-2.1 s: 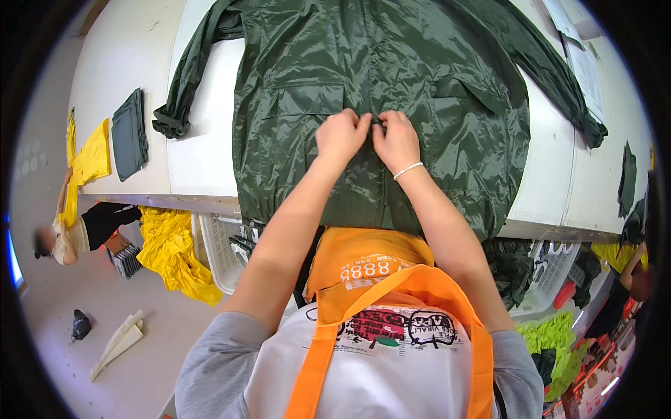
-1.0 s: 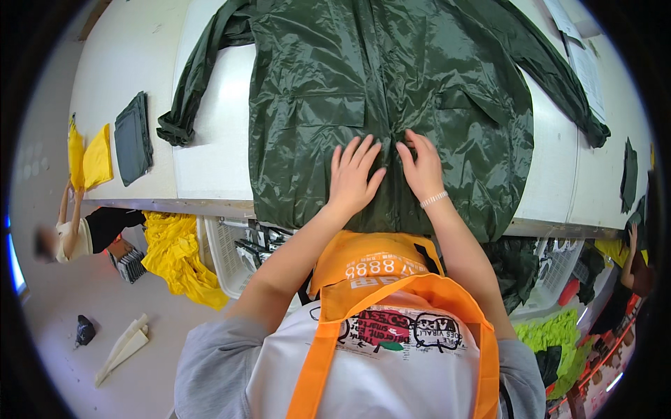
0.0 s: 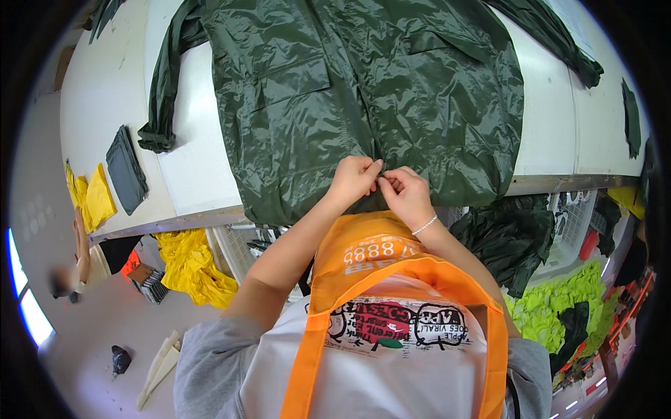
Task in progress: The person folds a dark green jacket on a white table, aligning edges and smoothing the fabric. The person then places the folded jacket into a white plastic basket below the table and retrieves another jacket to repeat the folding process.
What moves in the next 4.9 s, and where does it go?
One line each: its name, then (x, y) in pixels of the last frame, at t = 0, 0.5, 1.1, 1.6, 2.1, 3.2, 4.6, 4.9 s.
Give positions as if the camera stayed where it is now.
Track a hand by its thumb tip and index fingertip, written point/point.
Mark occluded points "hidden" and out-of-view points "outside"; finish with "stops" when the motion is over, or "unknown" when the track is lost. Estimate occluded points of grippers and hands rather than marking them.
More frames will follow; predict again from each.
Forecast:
dark green jacket: (356, 61) (347, 44) (347, 44) (347, 44) (347, 44) (343, 51) (335, 46) (339, 47)
small thread snips: hidden hidden (574, 61) (561, 62) (378, 80) (266, 107) (345, 48) (339, 46)
left hand: (378, 164)/(371, 182) (366, 142)/(357, 112) (352, 159)/(335, 127) (365, 154)/(348, 122) (386, 162)/(367, 131) (260, 111)/(259, 114) (279, 120)/(269, 90) (315, 99)/(308, 84)
right hand: (380, 183)/(385, 178) (378, 182)/(384, 181) (565, 70)/(567, 70) (565, 67)/(566, 68) (392, 77)/(375, 71) (272, 114)/(278, 105) (336, 57)/(350, 63) (331, 57)/(341, 62)

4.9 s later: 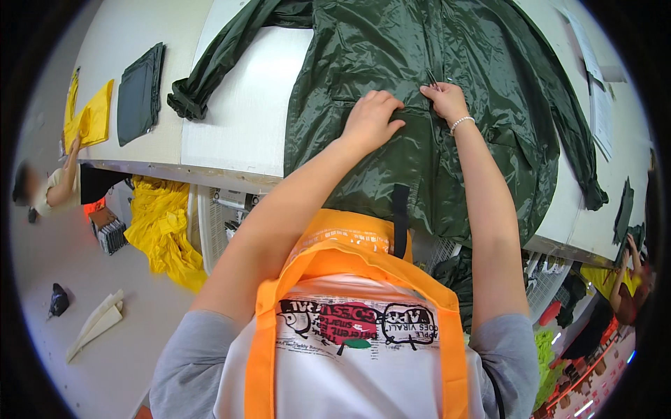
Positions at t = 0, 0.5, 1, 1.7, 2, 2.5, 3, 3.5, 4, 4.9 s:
small thread snips: (432, 81) (425, 84) (433, 123) (429, 124) (430, 124) (429, 124) (429, 123) (430, 125) (427, 122) (425, 121)
left hand: (400, 123)/(400, 106) (413, 117)/(410, 113) (410, 120)/(409, 113) (413, 121)/(411, 116) (411, 120)/(409, 115) (412, 122)/(411, 116) (412, 123)/(411, 116) (411, 122)/(410, 117) (410, 117)/(409, 114) (407, 115)/(407, 113)
right hand: (420, 87)/(425, 96) (412, 85)/(419, 94) (431, 130)/(440, 124) stops

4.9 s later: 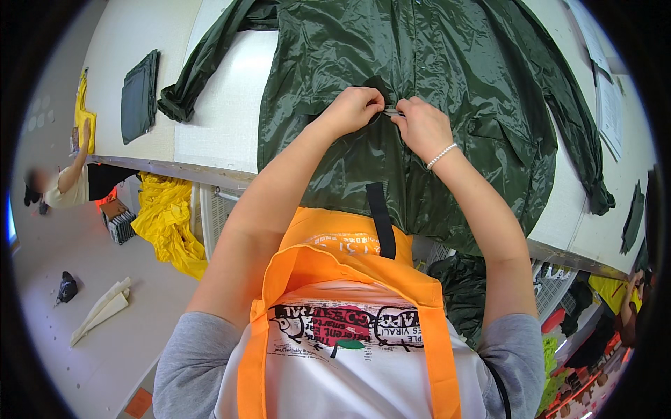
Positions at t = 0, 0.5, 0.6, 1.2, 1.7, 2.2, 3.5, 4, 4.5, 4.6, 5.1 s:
dark green jacket: (409, 81) (394, 82) (386, 81) (375, 78) (335, 85) (319, 76) (314, 87) (305, 86) stops
small thread snips: (394, 112) (395, 114) (406, 113) (331, 130) (258, 124) (254, 109) (230, 114) (220, 131) (212, 127) stops
left hand: (379, 107)/(379, 105) (369, 120)/(367, 117) (341, 159)/(334, 159) (192, 97)/(198, 99) (197, 128)/(201, 127) (200, 134)/(220, 134) (201, 137)/(209, 132) (202, 139)/(210, 136) (201, 136)/(212, 131) (203, 137)/(213, 132) (209, 142)/(220, 138)
right hand: (396, 118)/(405, 115) (398, 117)/(405, 109) (396, 117)/(407, 92) (323, 131)/(319, 118) (242, 129)/(248, 133) (239, 121)/(246, 131) (217, 118)/(226, 115) (212, 136)/(221, 126) (209, 134)/(216, 123) stops

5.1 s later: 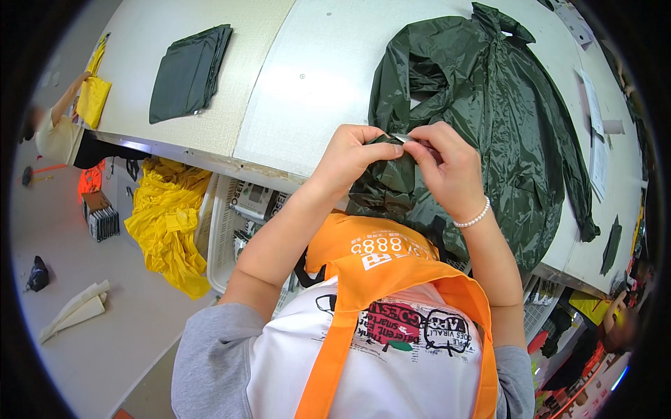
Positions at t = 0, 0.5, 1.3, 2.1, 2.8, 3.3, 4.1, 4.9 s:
small thread snips: (413, 142) (470, 113) (465, 170) (448, 181) (451, 193) (405, 217) (397, 137) (407, 159)
left hand: (395, 150)/(399, 149) (424, 156)/(411, 119) (372, 138)/(365, 128) (379, 165)/(381, 165) (384, 175)/(382, 174) (384, 173)/(384, 152) (379, 178)/(389, 150) (375, 174)/(387, 134)
right hand: (411, 145)/(416, 134) (448, 107)/(456, 112) (447, 164)/(457, 163) (434, 196)/(449, 177) (426, 194)/(439, 177) (388, 213)/(393, 200) (395, 138)/(397, 124) (401, 163)/(410, 152)

